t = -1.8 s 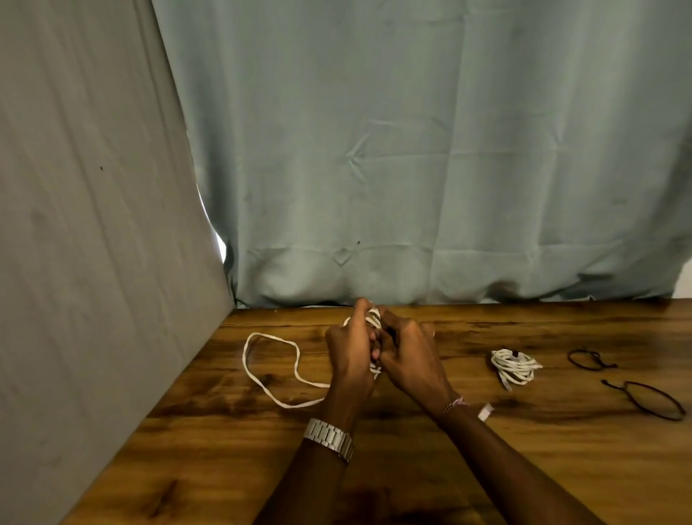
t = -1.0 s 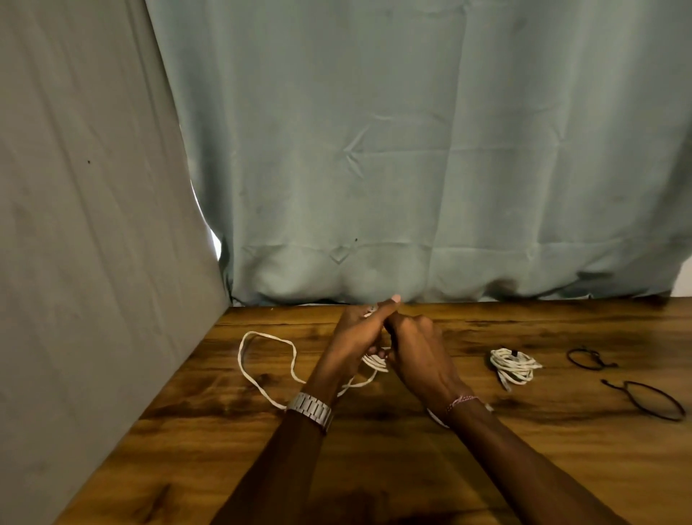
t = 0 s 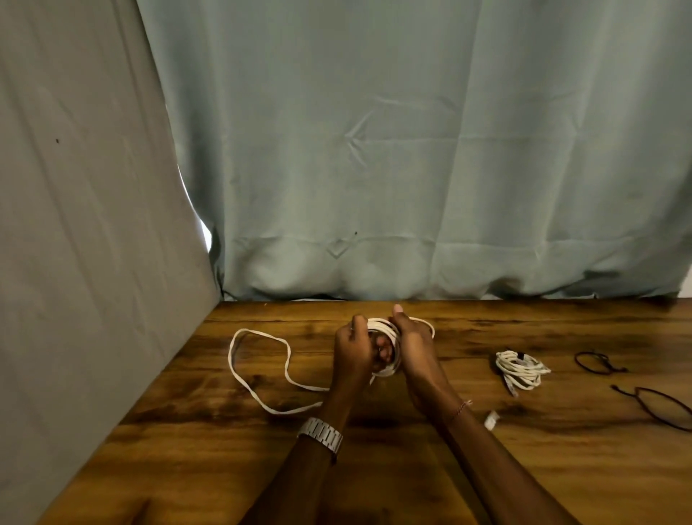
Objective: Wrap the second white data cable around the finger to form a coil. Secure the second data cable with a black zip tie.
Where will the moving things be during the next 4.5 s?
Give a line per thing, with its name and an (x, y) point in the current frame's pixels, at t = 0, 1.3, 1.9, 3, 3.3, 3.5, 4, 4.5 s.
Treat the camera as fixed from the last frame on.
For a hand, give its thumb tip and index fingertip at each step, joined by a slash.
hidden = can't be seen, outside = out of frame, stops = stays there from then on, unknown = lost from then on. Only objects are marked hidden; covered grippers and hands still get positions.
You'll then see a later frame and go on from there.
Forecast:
coiled white data cable: (379, 346) (384, 318) (382, 277) (404, 286) (402, 280) (397, 276) (390, 268) (379, 263)
black zip tie: (597, 363) (597, 363) (597, 363) (561, 325) (508, 271) (432, 233) (416, 223) (406, 226)
left hand: (367, 315)/(383, 335) (364, 289)/(378, 303) (358, 245)/(364, 273) (379, 251)/(389, 279) (375, 246)/(386, 275) (368, 243)/(382, 271) (360, 233)/(376, 265) (346, 231)/(367, 261)
right hand: (395, 306)/(374, 332) (414, 297)/(391, 302) (402, 271)/(396, 251) (547, 343)/(558, 343) (512, 283)/(510, 281) (454, 242)/(443, 245) (427, 233)/(420, 241) (416, 241)/(430, 254)

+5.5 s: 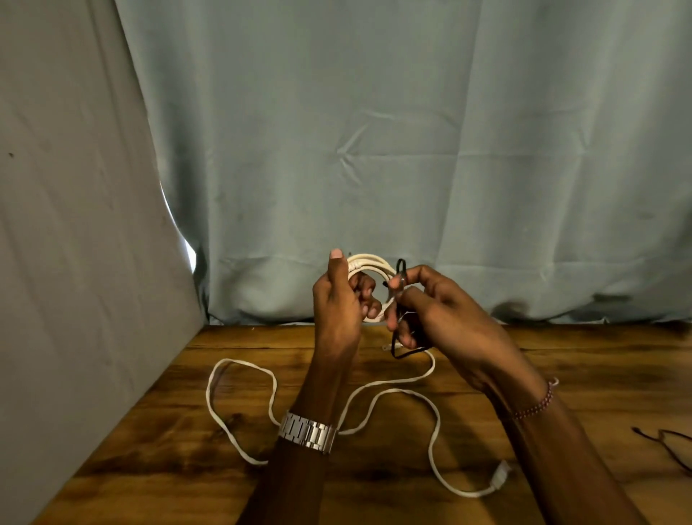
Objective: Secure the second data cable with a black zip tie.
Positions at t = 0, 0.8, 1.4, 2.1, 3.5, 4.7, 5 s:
coiled white data cable: (370, 287) (371, 280) (371, 289) (376, 300) (372, 311) (374, 306) (376, 303)
black zip tie: (400, 303) (386, 276) (381, 283) (383, 296) (406, 290) (389, 325) (379, 327)
left hand: (336, 249)/(363, 283) (335, 251)/(371, 266) (344, 265)/(374, 277) (354, 283)/(381, 285) (360, 283)/(370, 280) (362, 266)/(369, 274) (366, 263)/(374, 270)
right hand: (399, 285)/(386, 286) (386, 285)/(362, 274) (381, 301)/(359, 288) (383, 295)/(366, 308) (400, 300)/(393, 273) (396, 267)/(405, 267) (404, 271)/(395, 271)

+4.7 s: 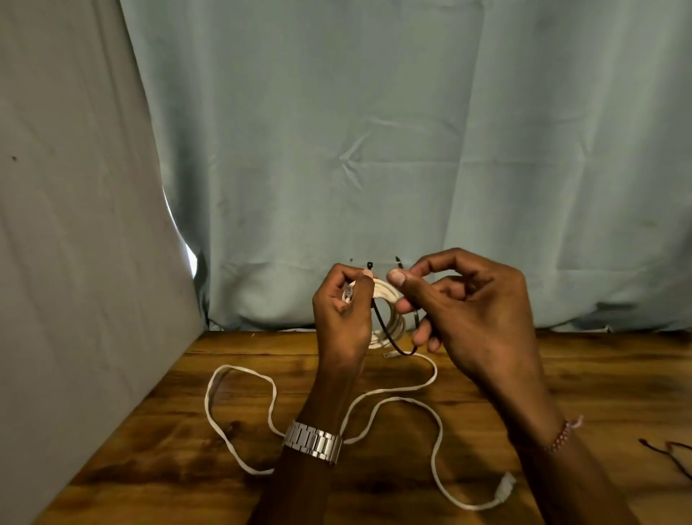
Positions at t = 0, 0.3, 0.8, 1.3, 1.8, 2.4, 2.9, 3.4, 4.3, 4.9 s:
coiled white data cable: (376, 312) (378, 309) (388, 309) (391, 310) (396, 314) (391, 311) (391, 312) (392, 314) (394, 315) (396, 318)
black zip tie: (394, 330) (383, 331) (406, 318) (409, 319) (419, 314) (411, 321) (410, 321) (413, 323) (413, 322) (405, 313)
left hand: (364, 272)/(371, 280) (368, 269)/(376, 275) (385, 267)/(394, 271) (390, 268)/(399, 272) (400, 272)/(409, 277) (390, 268)/(395, 276) (389, 269)/(394, 276) (391, 270)/(397, 277) (397, 273)/(404, 279) (400, 275)/(407, 280)
right hand: (399, 273)/(408, 273) (406, 276)/(398, 276) (405, 273)/(397, 280) (407, 271)/(400, 281) (424, 261)/(418, 269) (407, 274)/(402, 287) (407, 274)/(404, 284) (407, 278)/(402, 295) (409, 275)/(406, 296) (431, 253)/(420, 265)

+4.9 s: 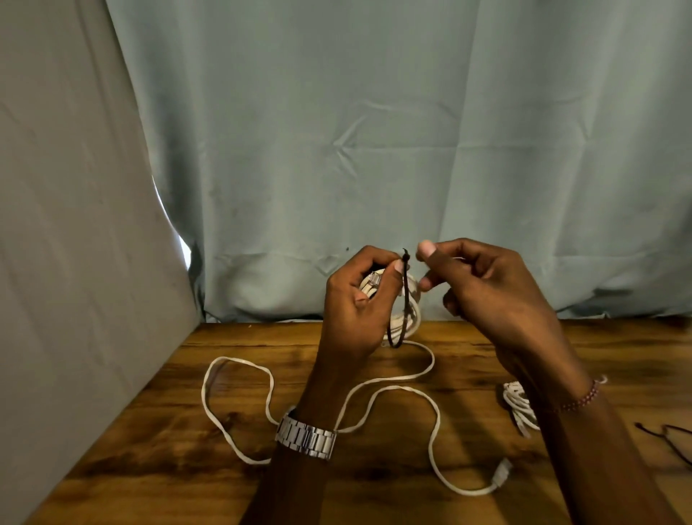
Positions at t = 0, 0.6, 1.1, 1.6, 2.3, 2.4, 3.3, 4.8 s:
coiled white data cable: (393, 306) (404, 318) (404, 318) (402, 309) (389, 307) (384, 307) (403, 322) (398, 323)
black zip tie: (401, 301) (429, 257) (418, 271) (426, 263) (435, 262) (417, 270) (439, 253) (430, 261)
left hand: (396, 262)/(403, 266) (403, 266)/(415, 278) (394, 262)/(408, 281) (374, 257)/(407, 271) (363, 251)/(390, 273) (357, 250)/(384, 273) (406, 266)/(423, 291) (391, 278)/(394, 302)
right hand: (427, 238)/(417, 251) (494, 220)/(484, 227) (419, 250)/(409, 253) (452, 225)/(440, 230) (457, 224)/(451, 240) (424, 238)/(420, 260) (502, 209)/(475, 227) (442, 240)/(434, 253)

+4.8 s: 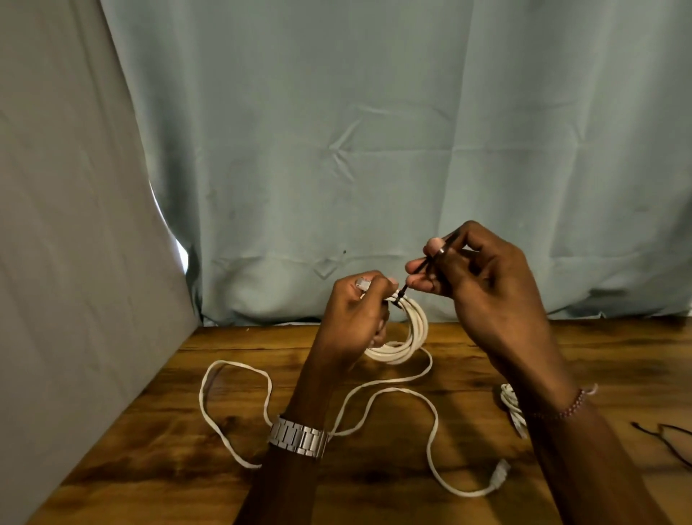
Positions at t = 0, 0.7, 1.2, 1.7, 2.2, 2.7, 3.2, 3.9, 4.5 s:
coiled white data cable: (395, 325) (407, 327) (383, 316) (363, 298) (367, 295) (365, 292) (386, 299) (408, 308) (414, 307)
black zip tie: (425, 263) (436, 260) (408, 275) (380, 303) (379, 298) (379, 301) (386, 305) (410, 311) (420, 240)
left hand: (387, 280)/(390, 304) (403, 281)/(403, 309) (372, 262)/(372, 293) (349, 243)/(359, 277) (359, 241)/(365, 270) (372, 260)/(366, 269) (390, 266)/(383, 274) (417, 278)/(405, 280) (420, 275)/(411, 277)
right hand: (436, 243)/(428, 255) (448, 236)/(443, 254) (401, 258)/(401, 273) (377, 312)/(363, 311) (382, 303)/(366, 292) (383, 303)/(369, 289) (387, 294)/(399, 255) (405, 284)/(413, 261) (405, 291)/(410, 239)

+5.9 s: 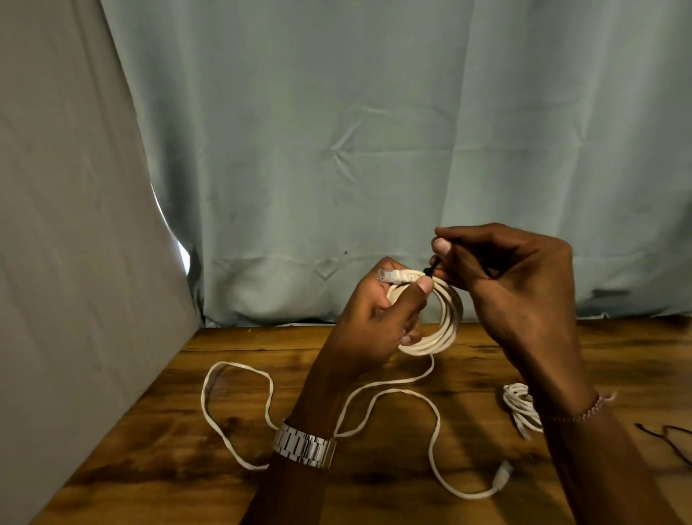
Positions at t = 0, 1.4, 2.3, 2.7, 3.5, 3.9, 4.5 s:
coiled white data cable: (423, 313) (393, 290) (397, 288) (408, 296) (422, 305) (423, 302) (395, 301)
black zip tie: (434, 265) (393, 268) (393, 261) (413, 262) (439, 276) (432, 247) (412, 246)
left hand: (424, 280)/(416, 294) (382, 260)/(389, 270) (383, 264)/(399, 264) (393, 275)/(402, 274) (414, 281)/(422, 271) (432, 280)/(435, 260) (396, 269)/(394, 256)
right hand: (441, 246)/(440, 229) (409, 317)/(383, 290) (398, 269)/(424, 227) (404, 275)/(413, 239) (417, 284)/(446, 267) (419, 279)/(446, 266) (397, 294)/(404, 265)

